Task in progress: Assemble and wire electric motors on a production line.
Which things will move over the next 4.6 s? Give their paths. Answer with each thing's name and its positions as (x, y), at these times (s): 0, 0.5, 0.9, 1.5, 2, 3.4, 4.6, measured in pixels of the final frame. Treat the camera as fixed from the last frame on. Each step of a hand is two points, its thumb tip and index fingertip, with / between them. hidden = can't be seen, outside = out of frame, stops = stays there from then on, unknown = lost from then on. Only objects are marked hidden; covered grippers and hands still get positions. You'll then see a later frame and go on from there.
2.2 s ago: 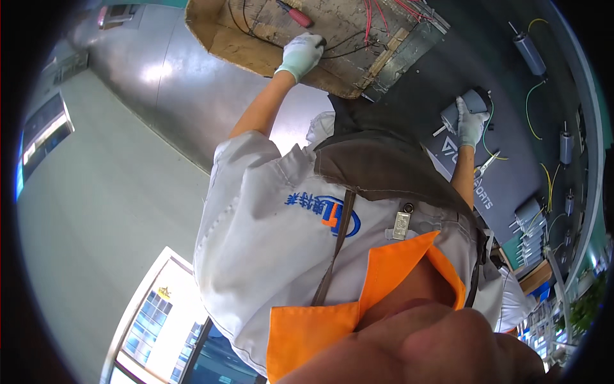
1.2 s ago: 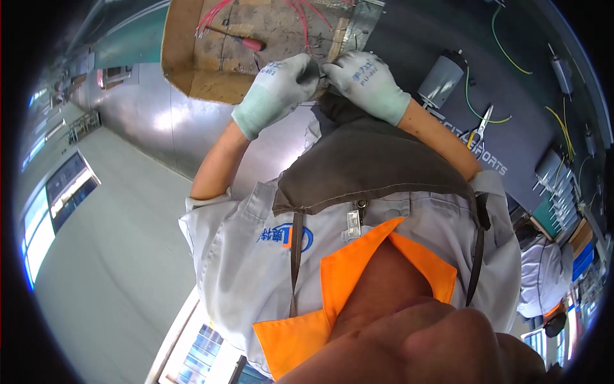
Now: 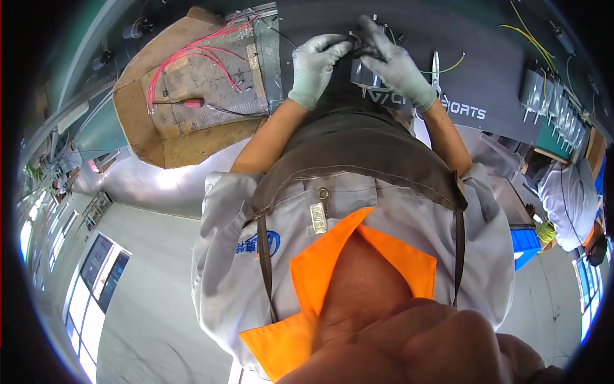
grey cylindrical motor with yellow-green lead: (365, 67) (341, 52) (337, 58) (354, 55) (346, 55) (339, 48) (345, 48)
black lead wire: (283, 36) (280, 35) (285, 37) (302, 56) (297, 89) (289, 93) (290, 96)
left hand: (347, 45)/(347, 41) (330, 30)/(328, 29) (319, 40)/(322, 39) (344, 50)/(342, 44) (333, 42)/(331, 40) (324, 39)/(323, 35) (331, 44)/(330, 40)
right hand: (367, 53)/(366, 20) (353, 60)/(367, 44) (343, 55)/(341, 19) (351, 28)/(346, 28) (343, 36)/(334, 30) (342, 28)/(338, 23) (351, 34)/(344, 28)

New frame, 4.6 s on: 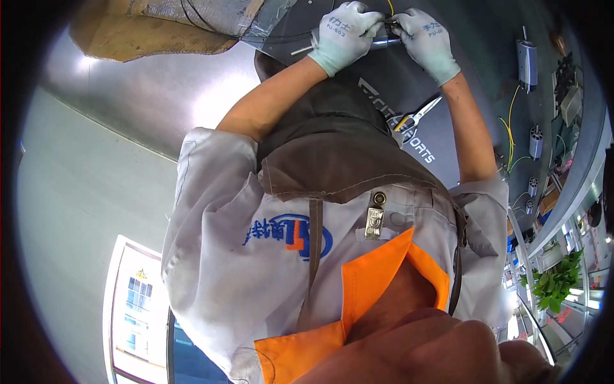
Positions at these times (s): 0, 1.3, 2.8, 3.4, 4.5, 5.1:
grey cylindrical motor with yellow-green lead: (380, 36) (382, 42) (379, 41) (379, 39) (368, 42) (371, 47)
black lead wire: (283, 36) (322, 24) (339, 7) (344, 1) outside (330, 7)
left hand: (378, 26)/(380, 21) (384, 45)/(389, 39) (362, 43)/(389, 42) (363, 40)/(383, 35) (374, 27)/(376, 15) (382, 39)/(380, 22)
right hand: (396, 30)/(395, 20) (397, 44)/(398, 36) (389, 41)/(398, 29) (394, 39)/(392, 28) (400, 32)/(396, 28) (393, 35)/(392, 33)

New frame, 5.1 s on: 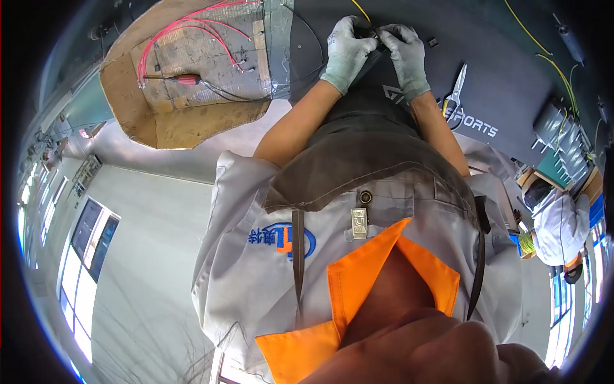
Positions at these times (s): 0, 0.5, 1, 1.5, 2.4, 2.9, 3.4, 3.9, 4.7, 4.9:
small black plastic clip: (433, 42) (462, 51) (440, 38) (437, 37) (384, 28) (382, 29) (381, 30) (384, 34) hidden hidden
right hand: (381, 32)/(380, 29) (455, 49)/(454, 44) (428, 44)/(436, 34) (432, 39)/(435, 36) (391, 32)/(387, 25) (389, 32)/(384, 26) (388, 30)/(382, 25) (391, 37)/(386, 31) (383, 37)/(385, 37) (382, 34)/(388, 38)

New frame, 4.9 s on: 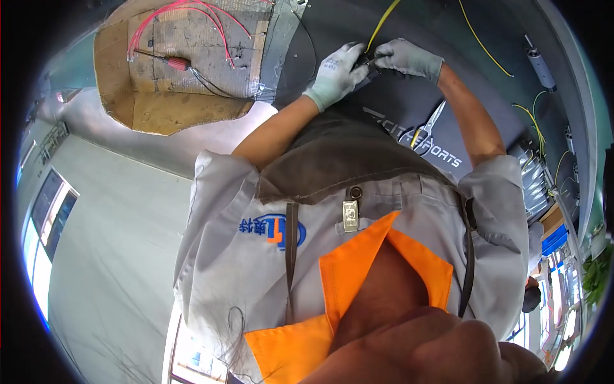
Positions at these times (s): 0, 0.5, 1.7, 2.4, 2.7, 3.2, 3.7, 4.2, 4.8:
grey cylindrical motor with yellow-green lead: (365, 73) (364, 75) (352, 69) (358, 67) (357, 69) (359, 69) (363, 85) (354, 75) (352, 81)
black lead wire: (314, 53) (309, 47) (303, 63) (310, 60) (315, 61) (315, 63) (307, 63) (293, 49) (303, 67)
scissors with yellow-wrapped handle: (424, 132) (424, 132) (421, 127) (418, 72) (391, 71) (415, 65) (439, 89) (430, 106) (430, 106)
left hand: (367, 68)/(363, 47) (362, 76)/(357, 50) (356, 85)/(357, 62) (353, 87)/(355, 61) (351, 86)/(352, 61) (352, 89)/(354, 64) (357, 106)/(354, 68) (340, 80)/(339, 48) outside/(217, 1)
right hand: (375, 62)/(380, 66) (374, 69)/(380, 72) (413, 147)/(434, 133) (413, 88)/(417, 66) (394, 83)/(396, 62) (401, 76)/(407, 54) (434, 106)/(440, 88) (373, 75)/(374, 57) (380, 76)/(382, 60)

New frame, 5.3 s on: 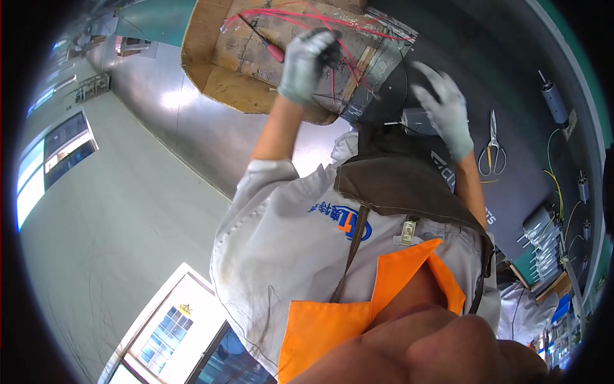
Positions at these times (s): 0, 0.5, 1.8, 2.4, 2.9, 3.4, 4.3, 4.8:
grey cylindrical motor with yellow-green lead: (419, 121) (419, 121) (419, 121) (419, 121) (419, 121) (445, 137) stops
red lead wire: (351, 63) (371, 20) (383, 102) (366, 110) (359, 112) (358, 117) stops
left hand: (328, 36)/(335, 36) (406, 85)/(406, 70) (459, 135)/(458, 124) (461, 120)/(462, 111) (453, 121)/(453, 114) (449, 126)/(449, 118) (448, 133)/(454, 127) (448, 135)/(455, 131)
right hand: (415, 89)/(419, 68) (422, 95)/(423, 86) (471, 128)/(469, 113) (471, 118)/(472, 106) (465, 134)/(460, 124) (464, 132)/(460, 124) (462, 137)/(461, 127) (462, 134)/(463, 131)

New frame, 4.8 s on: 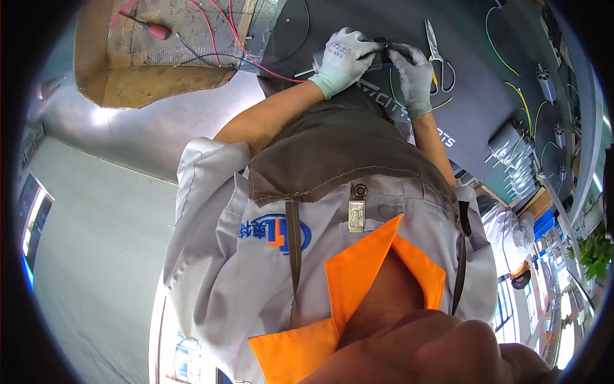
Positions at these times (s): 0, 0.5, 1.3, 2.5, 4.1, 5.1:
grey cylindrical motor with yellow-green lead: (375, 58) (378, 56) (386, 48) (395, 58) (396, 55) (386, 61)
black lead wire: (307, 34) (307, 34) (307, 34) (307, 34) (308, 27) (294, 25)
red lead wire: (261, 67) (254, 63) (241, 40) (237, 37) (280, 66) (257, 80)
left hand: (372, 55)/(380, 49) (369, 54)/(380, 47) (370, 55)/(382, 53) (366, 61)/(379, 49) (355, 75)/(374, 42) (357, 69)/(369, 39)

